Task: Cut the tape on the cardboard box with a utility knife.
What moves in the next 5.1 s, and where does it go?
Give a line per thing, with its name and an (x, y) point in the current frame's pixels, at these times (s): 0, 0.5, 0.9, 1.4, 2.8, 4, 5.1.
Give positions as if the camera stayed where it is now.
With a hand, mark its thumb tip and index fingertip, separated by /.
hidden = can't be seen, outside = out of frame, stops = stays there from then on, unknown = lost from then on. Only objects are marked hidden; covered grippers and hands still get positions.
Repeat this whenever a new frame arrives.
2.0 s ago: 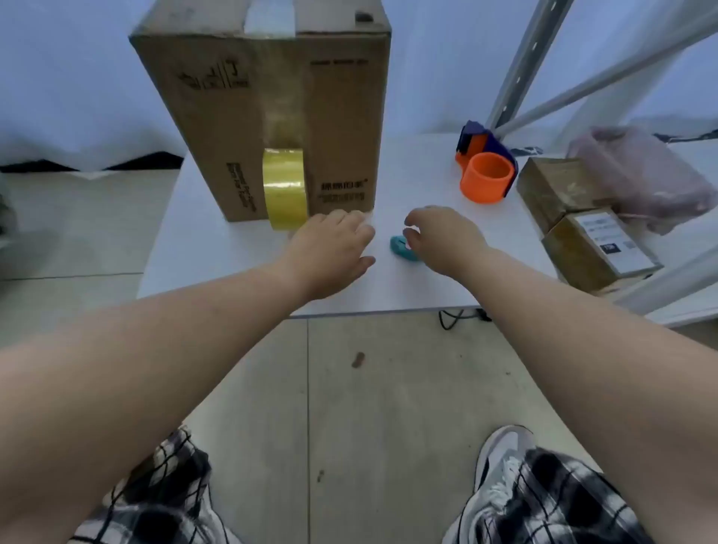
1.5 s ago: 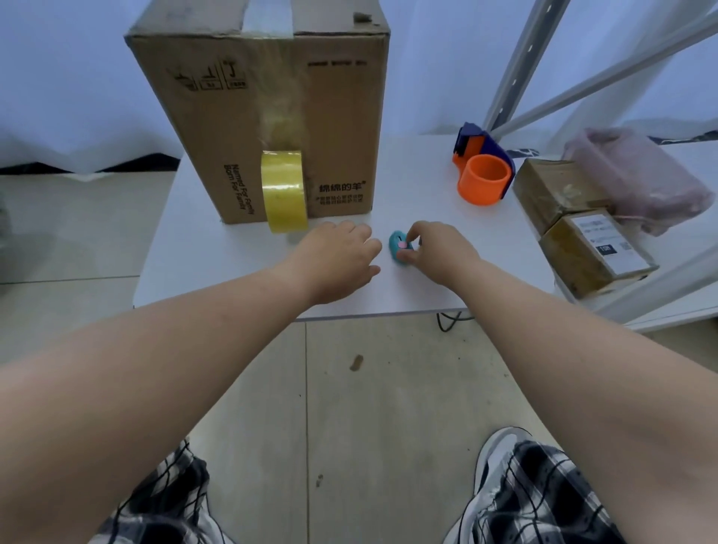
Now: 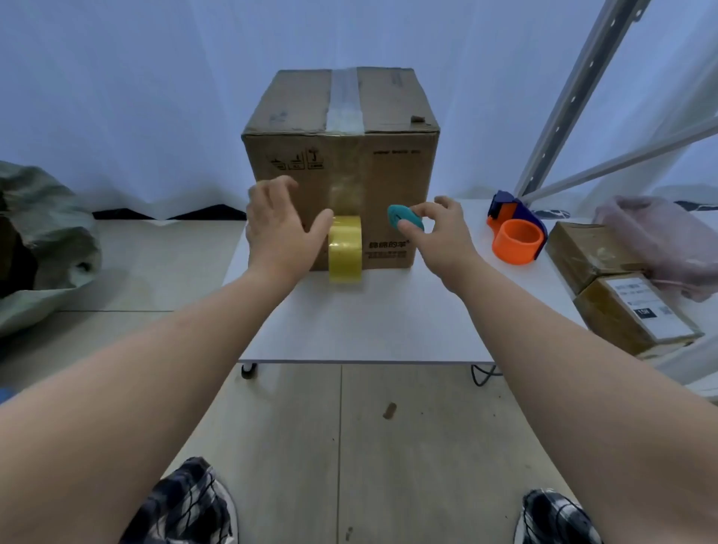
large taped cardboard box: (343, 163) (344, 164) (337, 180) stops
yellow tape roll: (346, 248) (346, 248) (346, 248) (333, 274) (331, 283) (333, 286) (317, 287)
small teal utility knife: (405, 218) (382, 213) (390, 231) (362, 217) (336, 230) (337, 228) (330, 231)
left hand: (325, 207)/(292, 183) (320, 207)/(274, 198) (290, 217)/(251, 219) (332, 228)/(320, 227) (327, 232)/(328, 238) (333, 234)/(310, 225) (329, 241)/(331, 214)
right hand: (401, 219)/(403, 213) (375, 216)/(378, 210) (385, 228)/(391, 223) (362, 215)/(358, 202) (341, 232)/(336, 221) (338, 228)/(337, 217) (327, 231)/(326, 222)

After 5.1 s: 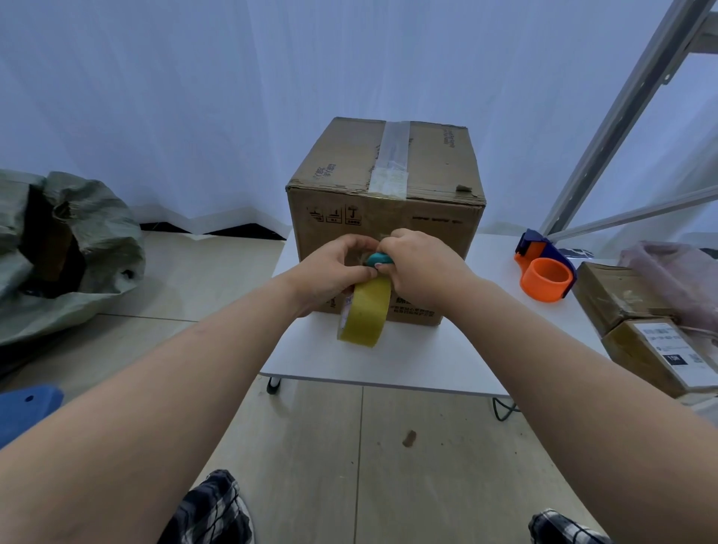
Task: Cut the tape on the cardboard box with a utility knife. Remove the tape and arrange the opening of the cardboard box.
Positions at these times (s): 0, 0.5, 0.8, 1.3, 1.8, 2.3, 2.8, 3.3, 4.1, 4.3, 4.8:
yellow tape roll: (365, 311) (366, 312) (350, 324) (356, 326) (347, 335) (452, 350) (477, 306) (472, 299) (458, 328) stops
small teal utility knife: (379, 260) (382, 263) (415, 276) (423, 259) (432, 270) (529, 306) (550, 324) (546, 350) (550, 348) stops
left hand: (378, 269)/(380, 244) (377, 273)/(382, 247) (377, 285)/(383, 242) (383, 286)/(392, 250) (372, 297)/(384, 279) (476, 319)/(486, 308) (499, 322)/(528, 306) (506, 327)/(505, 308) (362, 256)/(346, 245) (367, 247)/(349, 238) (377, 249)/(369, 248)
right hand: (376, 260)/(375, 251) (383, 263)/(378, 255) (415, 276)/(415, 273) (420, 259)/(417, 249) (427, 266)/(422, 257) (520, 309)/(522, 291) (538, 321)/(552, 312) (536, 341)/(557, 335) (451, 268)/(448, 265) (436, 263)/(431, 255) (438, 256)/(432, 248)

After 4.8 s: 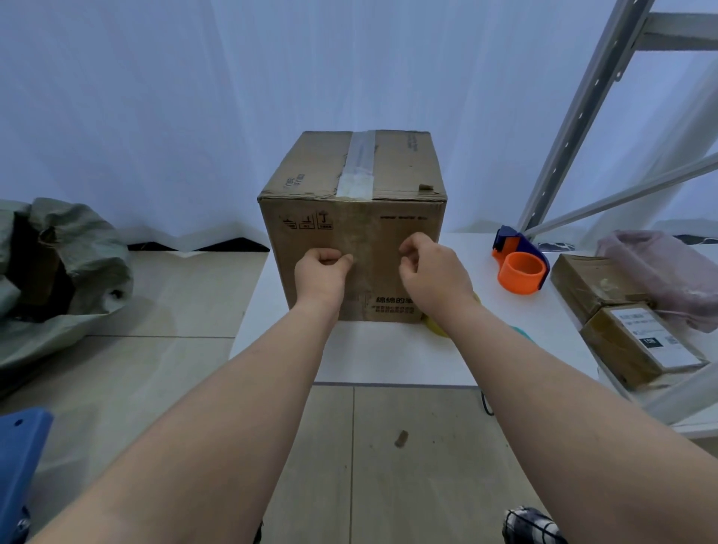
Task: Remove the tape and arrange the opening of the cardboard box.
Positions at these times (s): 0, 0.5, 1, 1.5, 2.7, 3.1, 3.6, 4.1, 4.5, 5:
left hand: (349, 252)/(342, 252) (346, 260)/(343, 259) (345, 267)/(345, 269) (344, 256)/(346, 269) (340, 258)/(340, 260) (340, 259)/(324, 258) (338, 260)/(324, 255) (352, 253)/(328, 189) (354, 231)/(333, 189) (351, 267)/(329, 188)
right hand: (407, 256)/(401, 248) (377, 235)/(352, 190) (344, 212)/(349, 200) (344, 230)/(357, 199) (346, 244)/(367, 194) (342, 239)/(366, 195) (365, 232)/(379, 188) (355, 255)/(381, 194) (373, 225)/(380, 196) (372, 229)/(380, 193)

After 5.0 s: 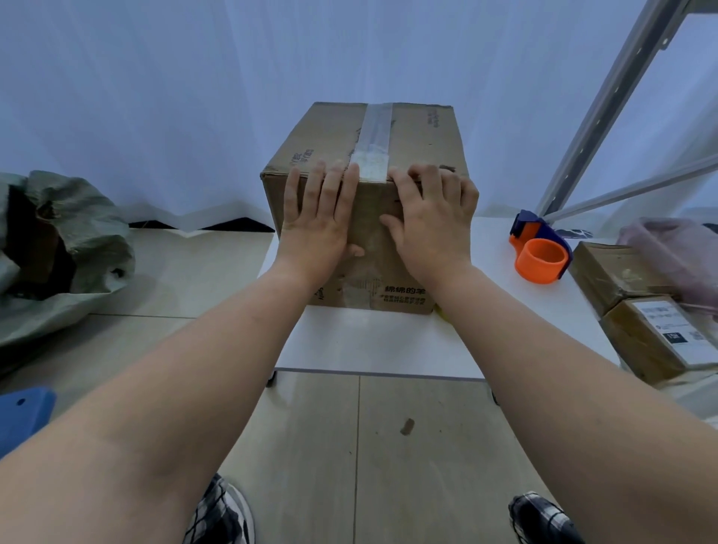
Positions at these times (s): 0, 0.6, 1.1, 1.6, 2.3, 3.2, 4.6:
large taped cardboard box: (369, 203) (368, 202) (368, 202) (354, 197) (338, 183) stops
yellow tape roll: (441, 314) (441, 314) (441, 314) (441, 314) (441, 314) (441, 314) (455, 297)
left hand: (363, 251)/(342, 164) (375, 230)/(350, 164) (380, 241)/(364, 167) (351, 211)/(354, 159) (342, 195)/(336, 140) (482, 265)/(483, 227) (460, 304)/(460, 303)
right hand: (387, 211)/(398, 171) (403, 209)/(403, 172) (404, 201)/(401, 175) (401, 209)/(403, 161) (407, 195)/(411, 136) (565, 273)/(561, 230) (477, 280)/(477, 283)

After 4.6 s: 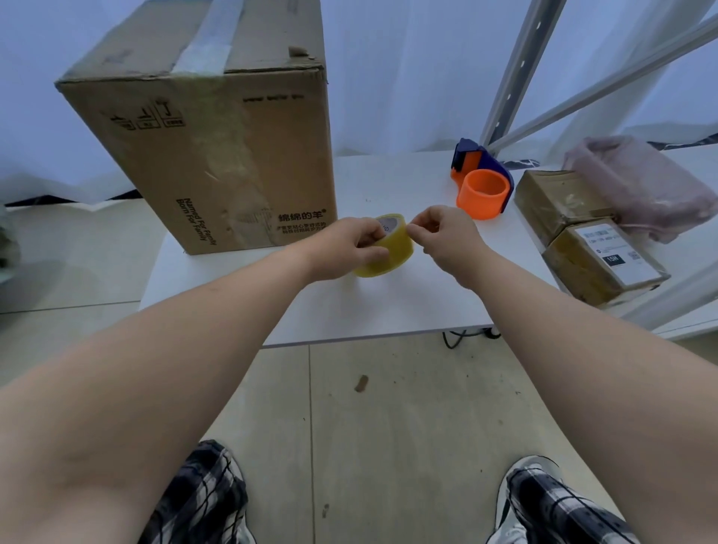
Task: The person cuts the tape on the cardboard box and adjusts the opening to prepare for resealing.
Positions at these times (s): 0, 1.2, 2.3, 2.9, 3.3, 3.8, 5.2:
yellow tape roll: (384, 246) (396, 247) (384, 245) (390, 258) (385, 259) stops
left hand: (389, 252)/(390, 252) (399, 241)/(397, 238) (388, 213)/(390, 210) (396, 214)/(394, 216) (394, 213)/(394, 217) (401, 215)/(399, 218) (398, 215)/(404, 217)
right hand: (409, 223)/(409, 226) (426, 211)/(423, 212) (410, 186)/(404, 179) (407, 195)/(401, 178) (421, 196)/(401, 191) (412, 204)/(412, 195) (396, 220)/(395, 212)

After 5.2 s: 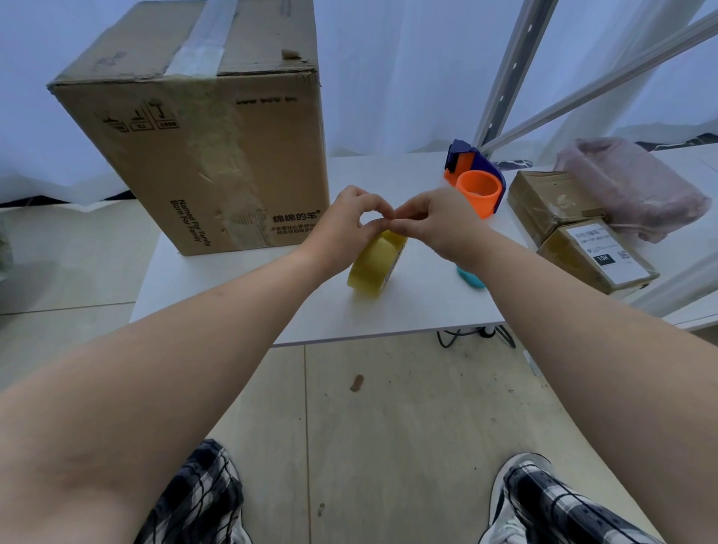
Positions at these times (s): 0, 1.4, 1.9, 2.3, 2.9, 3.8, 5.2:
yellow tape roll: (377, 261) (376, 246) (379, 249) (379, 249) (379, 250) (392, 235) (362, 183)
small teal utility knife: (471, 277) (471, 277) (471, 277) (471, 277) (471, 277) (471, 277) (431, 200)
left hand: (391, 216)/(397, 218) (394, 230)/(388, 206) (398, 237)/(394, 213) (397, 237)/(395, 214) (396, 239)/(394, 213) (404, 231)/(394, 192) (371, 197)/(390, 180)
right hand: (389, 221)/(388, 213) (391, 193)/(396, 200) (394, 212)/(396, 210) (403, 214)/(397, 211) (391, 219)/(390, 198) (419, 206)/(412, 204) (421, 213)/(438, 212)

